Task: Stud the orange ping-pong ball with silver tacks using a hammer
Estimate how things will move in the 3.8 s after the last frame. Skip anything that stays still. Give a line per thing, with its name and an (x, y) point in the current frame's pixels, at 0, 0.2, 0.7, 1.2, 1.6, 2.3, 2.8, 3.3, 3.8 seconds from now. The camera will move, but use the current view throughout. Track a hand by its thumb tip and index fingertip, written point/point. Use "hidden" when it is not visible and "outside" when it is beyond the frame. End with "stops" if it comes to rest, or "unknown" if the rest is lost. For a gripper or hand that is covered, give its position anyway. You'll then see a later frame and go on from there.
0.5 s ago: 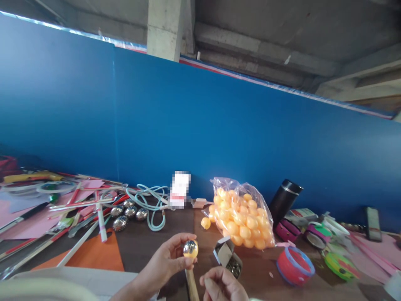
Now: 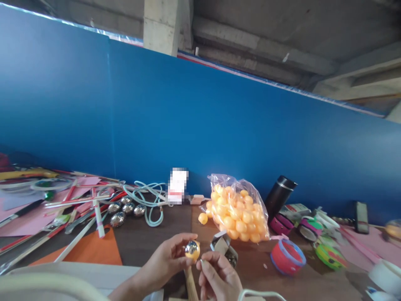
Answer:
left hand: (195, 261)/(198, 237) (195, 265)/(198, 241) (198, 267)/(200, 245) stops

